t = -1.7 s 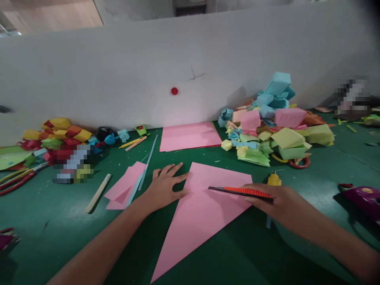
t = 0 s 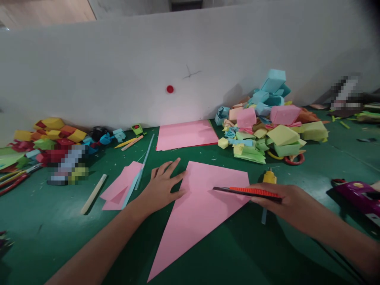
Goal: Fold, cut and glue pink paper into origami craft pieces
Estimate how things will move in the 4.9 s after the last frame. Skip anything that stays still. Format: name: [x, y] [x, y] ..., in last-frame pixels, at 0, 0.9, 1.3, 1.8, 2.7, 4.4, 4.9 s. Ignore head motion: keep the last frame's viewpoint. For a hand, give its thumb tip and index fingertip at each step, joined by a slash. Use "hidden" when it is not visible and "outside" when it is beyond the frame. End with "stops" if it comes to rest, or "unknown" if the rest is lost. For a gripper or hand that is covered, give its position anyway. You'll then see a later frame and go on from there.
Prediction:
orange utility knife: [249, 192] [249, 193] [252, 193] [255, 194] [261, 193] [274, 195] [278, 195]
left hand: [184, 189]/[188, 173] [218, 201]/[217, 177] [219, 201]/[217, 177] [217, 200]/[216, 177] [216, 197]/[216, 175] [215, 196]/[216, 174] unknown
right hand: [253, 194]/[243, 190] [252, 195]/[243, 189] [255, 196]/[246, 191] [259, 196]/[252, 191] [267, 198]/[258, 192] [279, 200]/[269, 192] [283, 200]/[273, 193]

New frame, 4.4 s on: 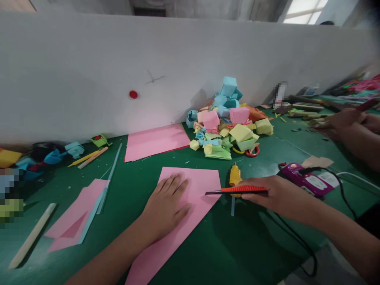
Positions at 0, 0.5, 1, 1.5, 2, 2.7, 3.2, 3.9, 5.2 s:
orange utility knife: [239, 190] [242, 190] [247, 189] [251, 188] [257, 187] [261, 187] [265, 187] [246, 174] [217, 178]
pink paper folded into a triangle: [173, 215] [173, 215] [173, 215] [173, 214] [173, 211] [173, 211] [172, 209] [171, 206] [160, 203]

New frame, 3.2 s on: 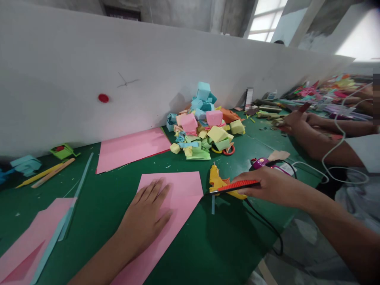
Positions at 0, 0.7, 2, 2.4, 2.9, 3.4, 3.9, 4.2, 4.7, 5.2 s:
orange utility knife: [236, 186] [218, 177] [194, 183] [192, 182] stops
pink paper folded into a triangle: [153, 221] [151, 219] [139, 217] [137, 220] [139, 223] [139, 226] [144, 220] [132, 199] [130, 194] [133, 196]
right hand: [239, 190]/[231, 186] [225, 181]/[217, 177] [197, 187]/[194, 175] [169, 216]/[165, 189] [170, 215]/[165, 189] [165, 278]/[142, 243] [174, 208]/[176, 212] [175, 213]/[176, 212] [190, 214]/[187, 214] [196, 217]/[193, 221]

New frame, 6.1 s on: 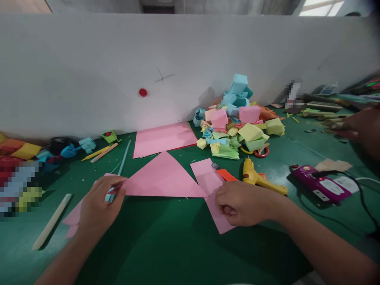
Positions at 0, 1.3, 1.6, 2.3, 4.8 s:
pink paper folded into a triangle: [163, 178] [165, 180] [159, 173] [164, 182] [168, 204]
left hand: [122, 186]/[125, 181] [125, 185]/[128, 181] [120, 184]/[121, 179] [130, 204]/[140, 204] [174, 250]/[193, 224]
right hand: [231, 213]/[230, 216] [213, 204]/[214, 210] [229, 172]/[225, 177] [242, 104]/[233, 101] unknown

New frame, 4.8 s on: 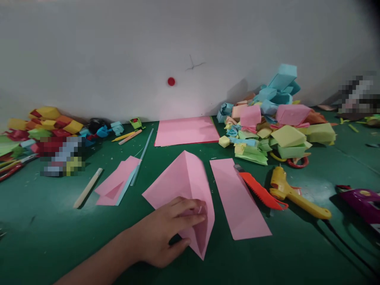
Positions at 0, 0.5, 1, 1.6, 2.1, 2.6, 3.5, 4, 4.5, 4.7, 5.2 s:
pink paper folded into a triangle: [184, 194] [191, 192] [189, 193] [192, 191] [196, 193] [198, 197] [197, 196] [194, 194] [197, 201] [197, 204] [200, 214]
left hand: [186, 240]/[207, 220] [193, 256]/[211, 219] [200, 244]/[206, 235] [188, 227]/[190, 223] [190, 233]/[199, 210] [179, 211]/[188, 189] [178, 211]/[192, 200] [184, 219]/[191, 192] [174, 226]/[195, 207] [176, 234]/[196, 212] [179, 244]/[194, 227]

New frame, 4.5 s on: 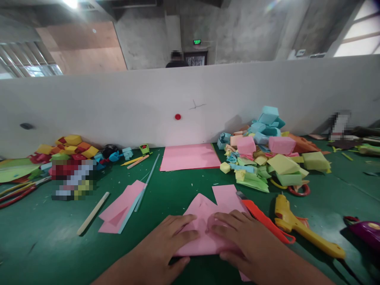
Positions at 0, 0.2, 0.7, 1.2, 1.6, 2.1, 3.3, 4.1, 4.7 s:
pink paper folded into a triangle: [203, 229] [204, 233] [206, 244] [208, 244] [209, 241] [209, 238] stops
left hand: [180, 259]/[201, 235] [182, 268]/[203, 242] [186, 279]/[201, 258] [187, 280]/[207, 260] [196, 270]/[213, 255] [192, 263]/[215, 247] [189, 278]/[217, 248] [187, 282]/[217, 246] outside/[212, 253]
right hand: [223, 253]/[208, 231] [223, 264]/[210, 233] [224, 271]/[210, 243] [223, 259]/[208, 226] [218, 236]/[208, 215] [215, 227]/[207, 206] [217, 222]/[208, 203] stops

